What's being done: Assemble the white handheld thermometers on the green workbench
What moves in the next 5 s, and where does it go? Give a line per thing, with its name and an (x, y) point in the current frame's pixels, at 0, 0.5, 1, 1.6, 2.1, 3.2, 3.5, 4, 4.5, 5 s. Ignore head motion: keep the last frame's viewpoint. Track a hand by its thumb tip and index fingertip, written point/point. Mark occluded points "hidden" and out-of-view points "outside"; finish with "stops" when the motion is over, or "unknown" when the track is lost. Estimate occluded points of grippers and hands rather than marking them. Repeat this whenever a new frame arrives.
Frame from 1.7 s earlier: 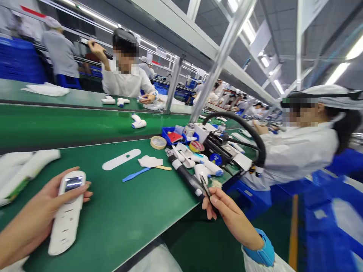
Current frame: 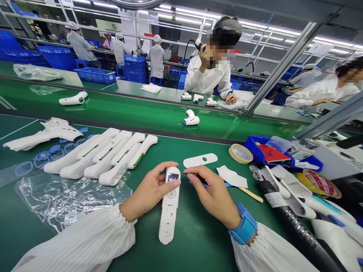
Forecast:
black tweezers: (196, 178) (197, 180) (197, 181) (200, 180) (200, 180) (213, 183) (214, 182) (201, 176) hidden hidden
left hand: (181, 180)/(179, 165) (182, 183)/(180, 165) (182, 183)/(180, 165) (182, 185)/(183, 165) (182, 185)/(183, 165) (180, 188)/(182, 170) (178, 188)/(183, 181) (176, 184)/(178, 179) (178, 186)/(182, 178) (182, 188)/(175, 158)
right hand: (191, 175)/(184, 172) (187, 176)/(183, 176) (188, 177)/(184, 178) (187, 177)/(184, 179) (187, 179)/(184, 180) (185, 180)/(186, 185) (185, 180)/(186, 185) (192, 172)/(187, 171) (183, 179)/(182, 179) (187, 176)/(185, 180)

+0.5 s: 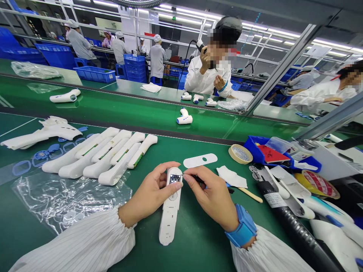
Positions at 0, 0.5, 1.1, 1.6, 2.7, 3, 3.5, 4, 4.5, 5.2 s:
black tweezers: (197, 180) (198, 181) (200, 180) (200, 180) (214, 183) (214, 182) (202, 176) hidden hidden hidden
left hand: (183, 183)/(180, 165) (183, 183)/(181, 165) (183, 185)/(184, 165) (183, 185)/(183, 165) (180, 188)/(182, 170) (178, 188)/(184, 181) (176, 184)/(179, 179) (178, 186)/(182, 178) (183, 188)/(176, 158) (185, 190)/(176, 158)
right hand: (188, 176)/(183, 176) (189, 177)/(184, 178) (188, 177)/(185, 179) (187, 179)/(184, 180) (185, 180)/(187, 185) (186, 180)/(186, 185) (192, 172)/(188, 171) (184, 179)/(182, 179) (188, 176)/(186, 180) (186, 175)/(185, 178)

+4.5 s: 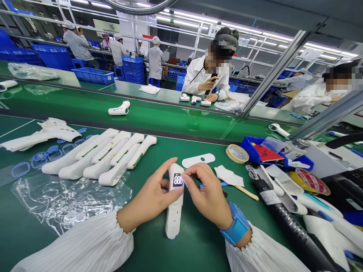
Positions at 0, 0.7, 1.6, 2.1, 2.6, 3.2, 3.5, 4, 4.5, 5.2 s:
white handheld thermometer with display: (175, 201) (174, 201) (166, 200) (165, 205) (164, 204) (168, 203) (169, 203) (172, 195) (170, 196) (167, 203)
left hand: (182, 187)/(174, 158) (184, 189)/(174, 159) (184, 188)/(177, 161) (182, 190)/(181, 166) (184, 200)/(190, 176) (183, 188)/(186, 180) (184, 193)/(183, 180) (181, 192)/(181, 177) (181, 193)/(181, 178) (182, 191)/(183, 183)
right hand: (186, 175)/(185, 179) (185, 174)/(184, 177) (185, 177)/(177, 173) (186, 183)/(179, 183) (186, 180)/(184, 183) (186, 178)/(186, 182) (186, 178)/(186, 180) (188, 178)/(188, 179) (186, 178)/(187, 178) (183, 180)/(186, 181)

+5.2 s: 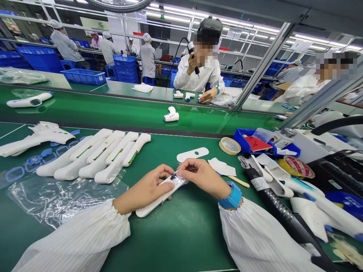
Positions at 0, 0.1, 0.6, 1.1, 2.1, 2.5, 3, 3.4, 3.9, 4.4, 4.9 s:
white handheld thermometer with display: (162, 195) (162, 195) (163, 193) (163, 192) (163, 192) (163, 192) (163, 192) (166, 186) (166, 185) (166, 187) (161, 193)
left hand: (175, 183)/(176, 175) (175, 179)/(176, 175) (174, 172)/(173, 177) (173, 171)/(172, 176) (173, 171)/(172, 175) (174, 171)/(173, 176) (173, 171)/(172, 176) (170, 176)/(173, 179) (169, 177)/(172, 181) (171, 175)/(172, 178) (173, 172)/(177, 177)
right hand: (176, 172)/(180, 174) (176, 172)/(180, 174) (176, 170)/(180, 173) (181, 161)/(181, 171) (181, 166)/(180, 171) stops

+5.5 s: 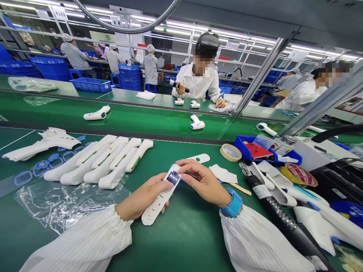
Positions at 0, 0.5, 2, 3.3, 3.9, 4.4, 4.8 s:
white handheld thermometer with display: (162, 195) (165, 193) (172, 201) (183, 179) (185, 177) stops
left hand: (174, 182)/(176, 181) (178, 182)/(177, 182) (184, 189)/(184, 186) (184, 185)/(183, 181) (179, 184)/(173, 197) stops
right hand: (183, 175)/(178, 174) (184, 171)/(179, 170) (179, 168)/(173, 164) (197, 157)/(194, 150) (201, 155)/(197, 150) (211, 152)/(196, 148) (210, 152)/(195, 148)

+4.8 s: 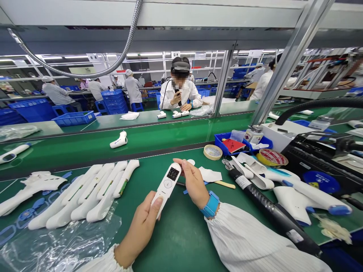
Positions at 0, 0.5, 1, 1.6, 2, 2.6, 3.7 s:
white handheld thermometer with display: (167, 188) (166, 189) (165, 189) (164, 187) (166, 187) (170, 191) (158, 191)
left hand: (162, 195)/(159, 212) (162, 195)/(159, 212) (161, 195)/(158, 211) (160, 194)/(158, 211) (163, 195)/(164, 210) (175, 203)/(177, 201) (159, 191)/(163, 197)
right hand: (184, 160)/(173, 159) (183, 161)/(173, 159) (182, 161)/(172, 159) (180, 163)/(172, 156) (178, 163)/(171, 155) (175, 166)/(167, 158) (168, 173)/(165, 163)

